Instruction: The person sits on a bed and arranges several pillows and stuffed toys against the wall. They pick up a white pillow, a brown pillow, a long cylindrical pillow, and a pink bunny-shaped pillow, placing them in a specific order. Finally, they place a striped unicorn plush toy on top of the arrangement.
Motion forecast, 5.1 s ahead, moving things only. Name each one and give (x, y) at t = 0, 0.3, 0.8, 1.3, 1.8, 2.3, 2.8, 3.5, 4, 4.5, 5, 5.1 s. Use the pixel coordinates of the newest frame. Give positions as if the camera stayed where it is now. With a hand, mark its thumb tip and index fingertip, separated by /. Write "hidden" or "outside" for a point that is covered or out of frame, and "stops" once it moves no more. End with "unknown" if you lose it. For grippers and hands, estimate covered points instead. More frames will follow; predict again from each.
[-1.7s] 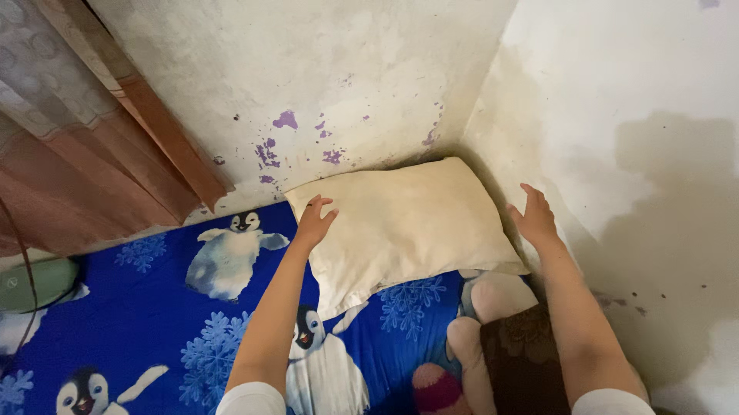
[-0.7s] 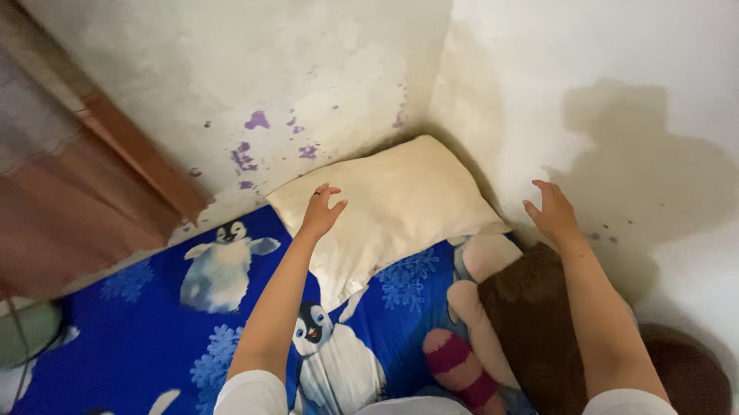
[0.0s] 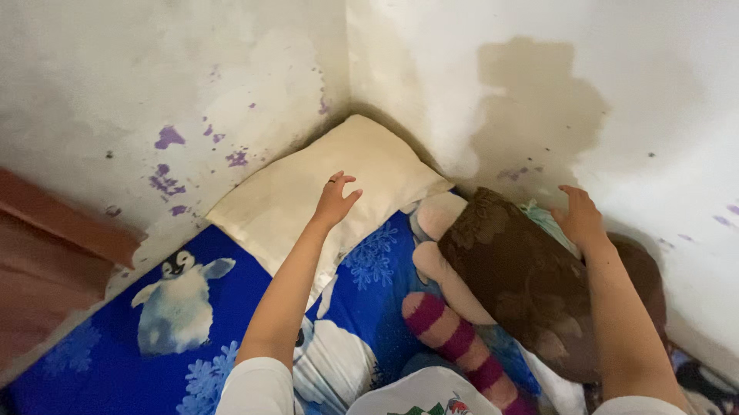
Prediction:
small brown floral pillow: (522, 282) (522, 282) (522, 282) (544, 272) (531, 267) (526, 260) (512, 258) (491, 267) (433, 254) (374, 241) (336, 215) (332, 212)
left hand: (359, 192)/(353, 181) (392, 189)/(386, 176) (450, 190)/(451, 172) (512, 217)/(520, 191) (504, 233)/(532, 203) (479, 219)/(520, 194) (461, 218)/(497, 188) (441, 234)/(452, 212) (377, 237)/(379, 215) (314, 249)/(309, 224) (268, 238)/(259, 217) (263, 236)/(254, 217)
right hand: (551, 210)/(563, 188) (575, 246)/(593, 231) (586, 314)/(627, 294) (590, 331)/(627, 296) (580, 317)/(607, 284) (575, 296)/(596, 269) (569, 290)/(589, 262) (552, 288)/(569, 258) (494, 262)/(497, 234) (434, 230)/(427, 203) (391, 190)/(380, 167) (386, 184)/(374, 162)

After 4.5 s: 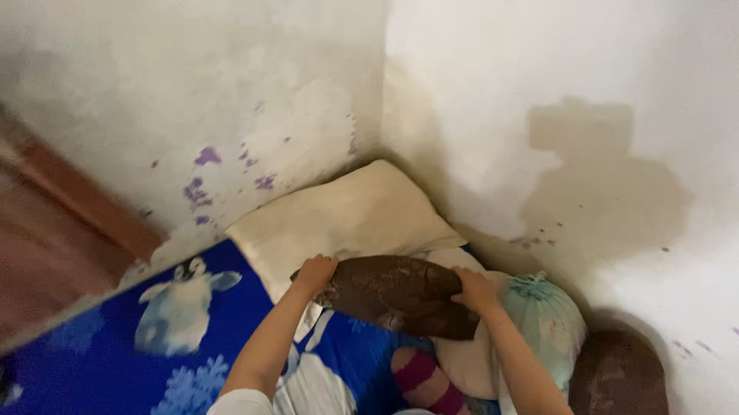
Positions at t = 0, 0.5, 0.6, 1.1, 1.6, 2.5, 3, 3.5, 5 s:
small brown floral pillow: (393, 294) (359, 260) (356, 256) (334, 175) (351, 177) stops
left hand: (332, 290)/(333, 265) (292, 273)/(288, 251) (287, 270)/(284, 250) (272, 214)/(259, 192) (299, 209)/(300, 190) (322, 213)/(310, 193) (347, 220)/(336, 195) (373, 226)/(363, 198) (525, 273)/(537, 242)
right hand: (454, 299)/(453, 270) (418, 249)/(412, 224) (415, 243)/(407, 219) (397, 167)/(391, 140) (403, 170)/(401, 134) (409, 189)/(414, 158) (446, 195)/(455, 164) (484, 214)/(497, 185) (633, 406)/(694, 400)

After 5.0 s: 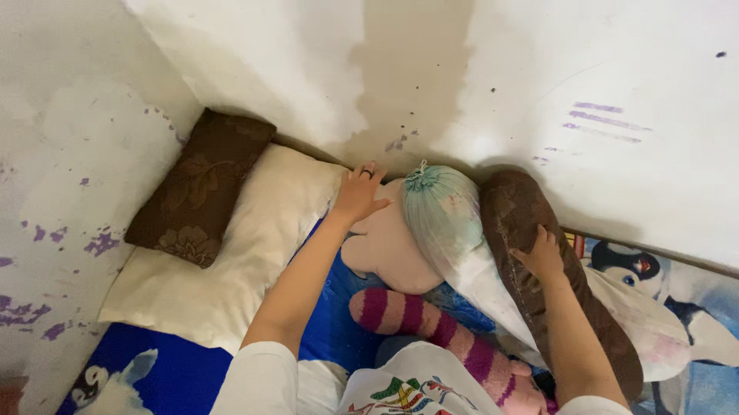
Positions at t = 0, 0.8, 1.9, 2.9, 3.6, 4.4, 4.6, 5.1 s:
long brown bolster: (557, 288) (547, 274) (419, 249) (408, 251) (380, 241) (286, 241) (259, 250) (215, 278)
left hand: (388, 203)/(382, 169) (374, 211)/(370, 180) (381, 199)/(403, 184) (367, 204)/(378, 196) (294, 208)/(302, 192) (206, 272)/(192, 248) (179, 295)/(166, 275) (150, 345)/(125, 328)
right hand: (511, 253)/(542, 222) (523, 227)/(530, 232) (407, 223)/(412, 221) (457, 333)/(471, 306) (474, 270)/(481, 254) (389, 206)/(390, 189) (362, 203)/(361, 188) (313, 209)/(308, 194)

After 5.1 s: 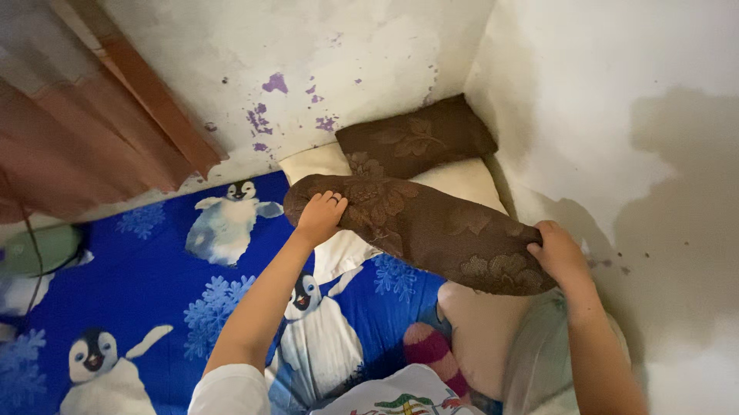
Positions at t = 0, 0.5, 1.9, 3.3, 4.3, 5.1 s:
long brown bolster: (423, 228) (418, 226) (402, 279) (445, 262) stops
left hand: (343, 228)/(343, 205) (340, 238)/(338, 215) (367, 295)/(357, 263) (435, 253)/(441, 231) (551, 328)/(577, 309) (633, 381)/(670, 366)
right hand: (530, 247)/(537, 231) (523, 231)/(529, 214) (460, 256)/(460, 240) (492, 282)/(509, 259) outside/(647, 407) outside

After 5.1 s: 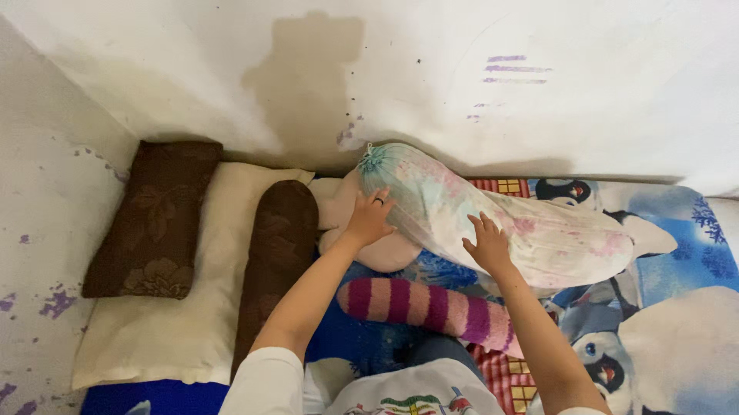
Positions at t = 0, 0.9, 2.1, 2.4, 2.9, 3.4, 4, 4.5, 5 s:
pastel floral drawstring bolster: (491, 228) (491, 228) (491, 228) (488, 224) (484, 228) (477, 224) (453, 223) (431, 229) (425, 234)
left hand: (393, 230)/(392, 201) (420, 200)/(425, 170) (409, 176)/(423, 151) (407, 178)/(414, 164) (394, 188)/(398, 181) (375, 191)/(380, 187) (348, 199)/(352, 188) (324, 207)/(327, 201) (319, 216)/(322, 209)
right hand: (464, 242)/(472, 216) (509, 219)/(518, 194) (533, 241)/(533, 204) (527, 237)/(526, 200) (529, 230)/(532, 196) (529, 230)/(529, 205) (514, 226)/(520, 223) (495, 254)/(496, 223) (499, 246)/(505, 237)

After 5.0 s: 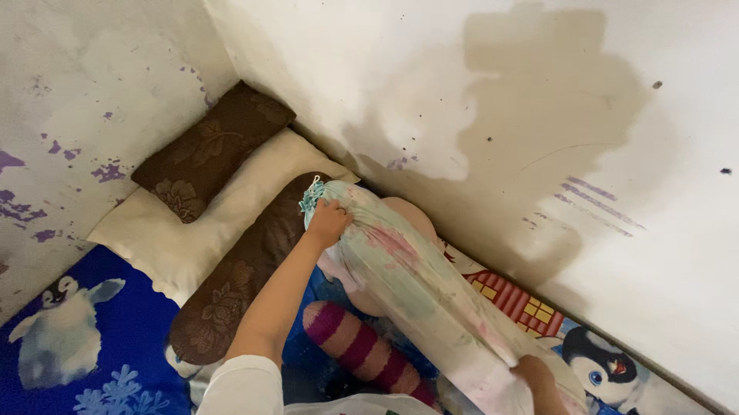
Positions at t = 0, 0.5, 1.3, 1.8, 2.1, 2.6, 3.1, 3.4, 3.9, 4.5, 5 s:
pastel floral drawstring bolster: (439, 302) (427, 293) (405, 212) (399, 174) (399, 183) stops
pink bunny-shaped pillow: (364, 282) (364, 282) (364, 282) (364, 282) (364, 282) (364, 282) (364, 282) (387, 283) (393, 284) (400, 254) (411, 240)
left hand: (338, 228)/(345, 223) (322, 211)/(329, 206) (285, 151)/(294, 141) (312, 131)/(306, 115) (333, 200)/(333, 164) (337, 207)/(329, 172) (355, 262)/(348, 234) (351, 266)/(345, 243) (363, 254)/(357, 252) (388, 219)/(388, 222) (376, 182)/(386, 193)
right hand: (506, 371)/(520, 365) (515, 337)/(523, 337) (525, 269)/(532, 268) (478, 222)/(492, 208) (432, 261)/(448, 231) (434, 263)/(446, 235) (403, 303)/(406, 271) (415, 312)/(415, 280) (414, 315)/(421, 278) (416, 318)/(437, 266) (455, 260)/(468, 242)

